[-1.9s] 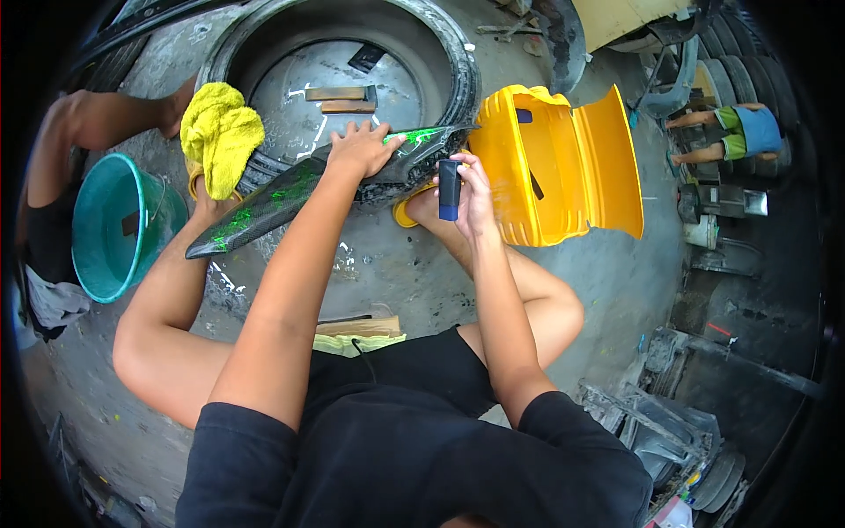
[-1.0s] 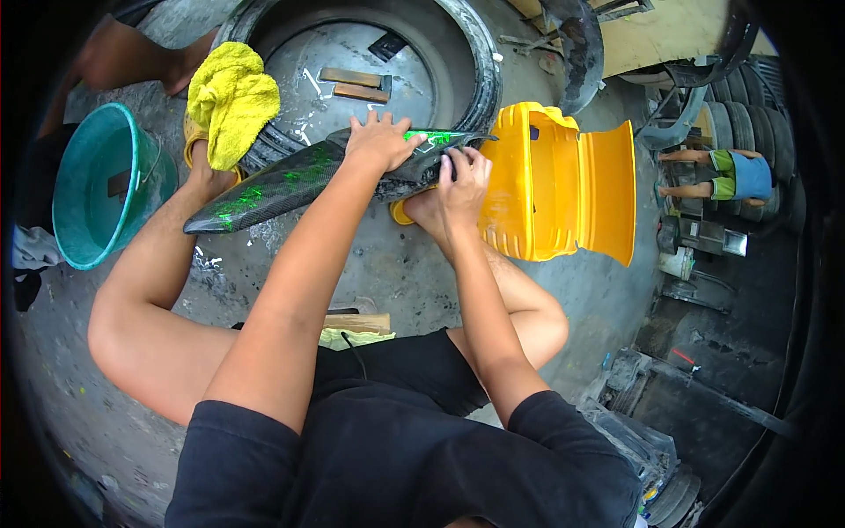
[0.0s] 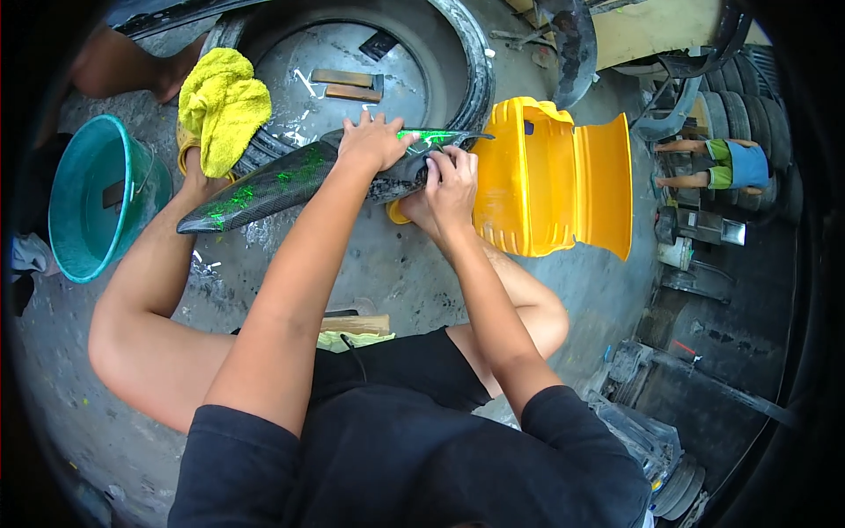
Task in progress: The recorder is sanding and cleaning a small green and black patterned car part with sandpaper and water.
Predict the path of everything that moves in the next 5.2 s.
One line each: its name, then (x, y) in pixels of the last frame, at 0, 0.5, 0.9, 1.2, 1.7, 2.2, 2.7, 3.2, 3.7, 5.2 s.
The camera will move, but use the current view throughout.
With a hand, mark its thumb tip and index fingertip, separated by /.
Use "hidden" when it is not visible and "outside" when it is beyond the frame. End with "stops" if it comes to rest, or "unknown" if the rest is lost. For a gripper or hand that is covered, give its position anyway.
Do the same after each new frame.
black sandpaper piece: (437, 165) (432, 171) (422, 190) (414, 197) (410, 198) (459, 153) (467, 150) (459, 152) (410, 170) (443, 163)
blue sanding block: (438, 173) (435, 179) (425, 196) (415, 204) (412, 204) hidden hidden hidden hidden hidden
right hand: (425, 170)/(427, 161) (424, 170)/(426, 162) (412, 180)/(416, 172) (405, 181)/(413, 175) (408, 180)/(414, 174) (444, 160)/(446, 151) (450, 155)/(453, 145) (453, 151)/(456, 142) (416, 164)/(418, 156) (428, 167)/(432, 158)

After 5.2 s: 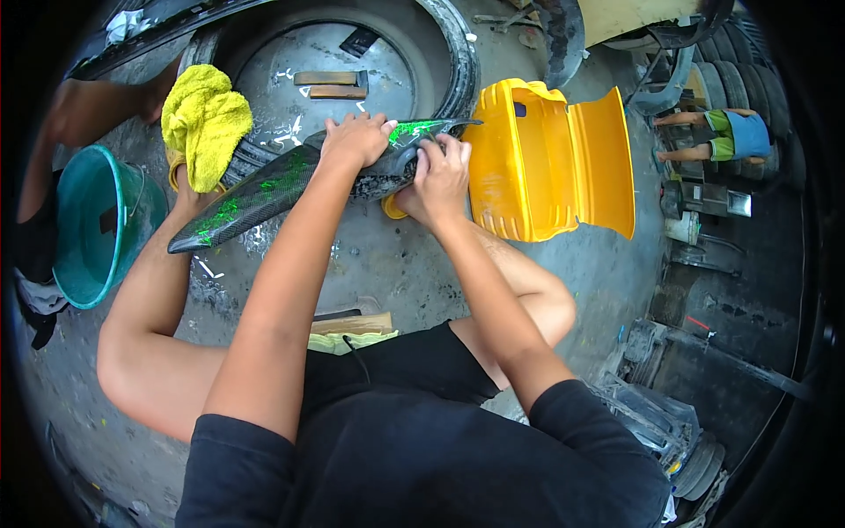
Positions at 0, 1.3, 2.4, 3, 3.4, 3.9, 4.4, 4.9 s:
green and black patterned car part: (304, 174) (313, 151) (304, 163) (307, 162) (310, 163) (307, 162) (308, 166) (304, 157)
black sandpaper piece: (430, 154) (544, 189) (427, 136) (407, 137) (390, 156) (425, 132) (397, 148) (402, 146)
left hand: (389, 125)/(378, 125) (390, 133)/(372, 109) (370, 142)/(347, 121) stops
right hand: (416, 159)/(419, 150) (555, 178)/(554, 168) (423, 137)/(440, 118) (390, 155)/(418, 127) (384, 159)/(420, 132) (418, 142)/(438, 118) (421, 147)/(435, 127) (411, 157)/(422, 129)

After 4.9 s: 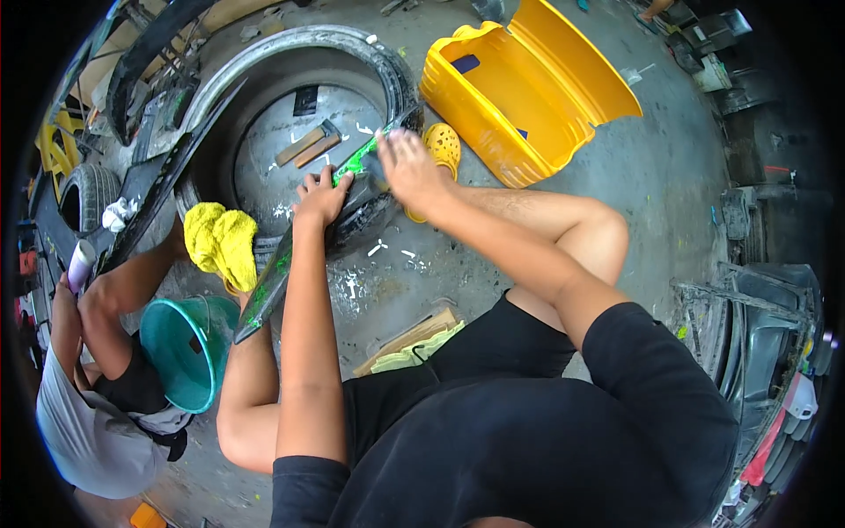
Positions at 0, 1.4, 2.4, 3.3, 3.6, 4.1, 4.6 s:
green and black patterned car part: (314, 219) (314, 220) (320, 222) (316, 223) (328, 234) (326, 221) (332, 205)
black sandpaper piece: (376, 165) (399, 158) (406, 138) (412, 183) (390, 187) (381, 199) (408, 161)
right hand: (391, 169)/(383, 141) (400, 175)/(384, 160) (406, 150)/(400, 139) (404, 188)/(401, 173) (370, 213)/(369, 171) (395, 210)/(384, 172) (399, 182)/(405, 148)

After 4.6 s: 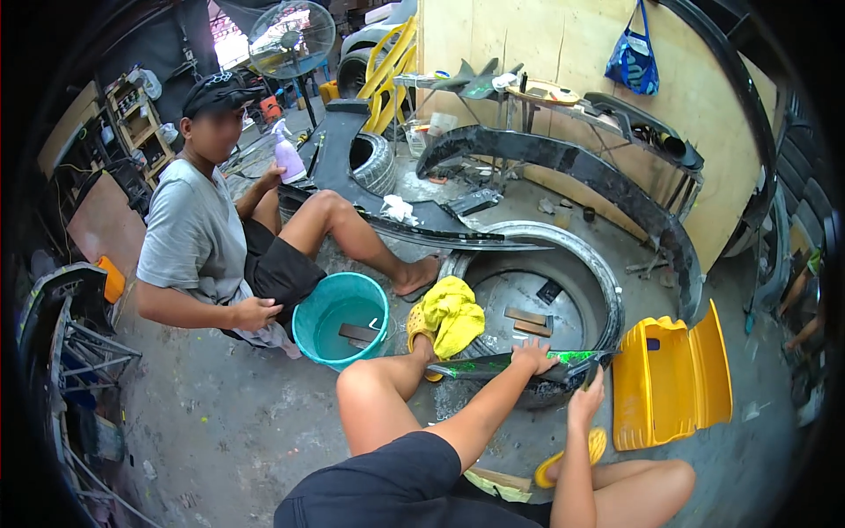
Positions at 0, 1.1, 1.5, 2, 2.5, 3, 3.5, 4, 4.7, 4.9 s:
green and black patterned car part: (518, 364) (521, 362) (528, 362) (519, 365) (553, 362) (541, 364) (567, 359) (541, 359) (542, 363) (534, 362)
black sandpaper piece: (588, 376) (579, 372) (683, 389) (641, 410) (635, 352) (647, 413) (658, 355) (654, 385) (649, 367) (582, 357)
left hand: (556, 358)/(544, 344) (553, 362)/(548, 342) (545, 380)/(550, 356) (527, 381)/(533, 360) (602, 367)/(607, 350) (542, 387)/(556, 364) (587, 360)/(595, 335) (554, 395)/(555, 360) (577, 389)/(576, 362) (572, 374)/(562, 346)
right hand: (573, 384)/(591, 367) (585, 371)/(592, 366) (686, 384)/(685, 382) (637, 412)/(632, 407) (635, 350)/(629, 345) (646, 396)/(646, 397) (663, 347)/(655, 347) (669, 373)/(664, 378) (654, 352)/(647, 354) (589, 343)/(582, 347)

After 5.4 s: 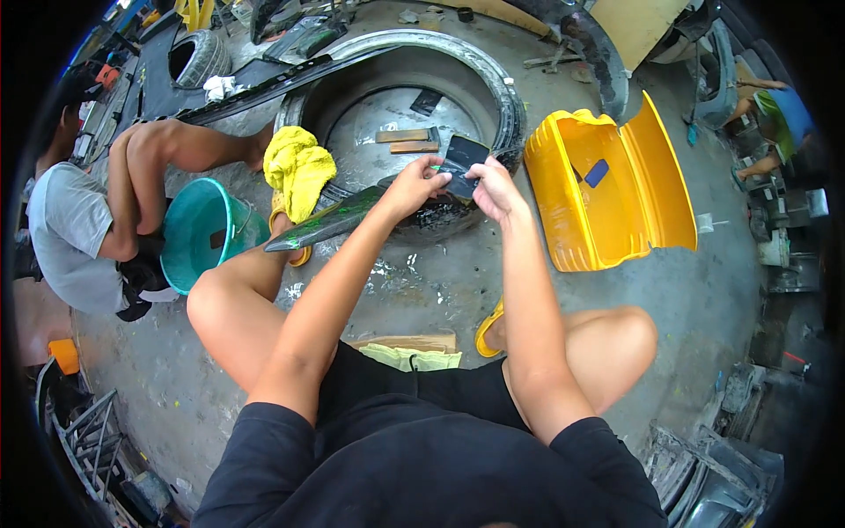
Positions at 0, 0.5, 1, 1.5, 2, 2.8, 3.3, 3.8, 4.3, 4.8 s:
black sandpaper piece: (462, 166) (456, 174) (472, 183) (481, 188) (476, 195) (479, 200) (510, 167) (473, 180) stops
left hand: (445, 176)/(441, 163) (450, 186)/(461, 157) (465, 173)/(467, 168) (475, 192)/(468, 186) (470, 185)/(465, 181) (465, 183)/(454, 195) (456, 188)/(434, 155) (447, 208)/(432, 172) stops
right hand: (467, 173)/(462, 151) (468, 197)/(478, 157) (481, 176)/(482, 171) (492, 181)/(495, 175) (487, 183)/(489, 180) (478, 207)/(479, 198) (508, 173)/(507, 158) (482, 195)/(475, 171) (481, 187)/(477, 168) (483, 186)/(481, 166)

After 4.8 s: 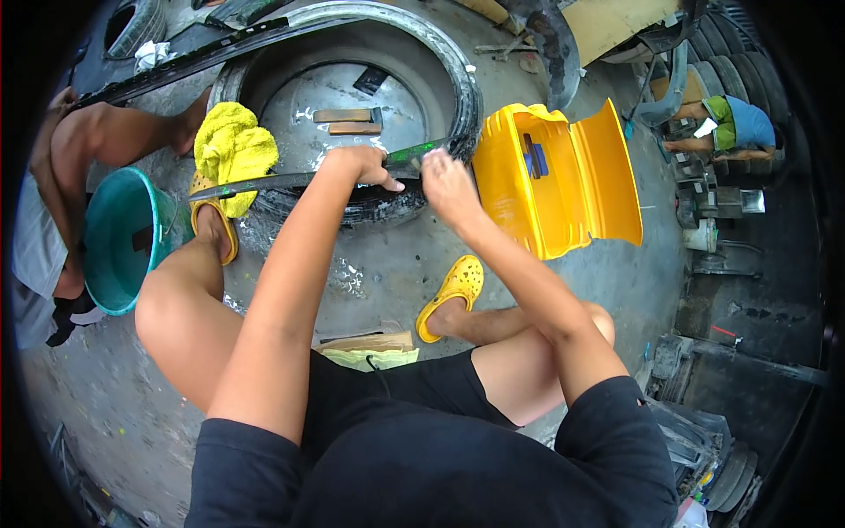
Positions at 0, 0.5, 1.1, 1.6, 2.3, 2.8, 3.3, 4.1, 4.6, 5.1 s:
black sandpaper piece: (425, 164) (441, 153) (423, 163) (444, 151) (427, 166) (444, 154) (457, 143) (454, 145) (456, 147) (425, 162)
left hand: (400, 192)/(380, 160) (397, 191)/(378, 162) (392, 196)/(376, 159) (379, 191)/(378, 154) (392, 196)/(375, 156) (382, 188)/(375, 158) stops
right hand: (435, 174)/(433, 153) (437, 169)/(437, 153) (431, 172)/(433, 157) (436, 168)/(439, 146) (426, 178)/(429, 153) (439, 164)/(444, 141) (450, 155)/(453, 135) (440, 158)/(436, 142) (444, 152)/(444, 144) (423, 161)/(420, 158)

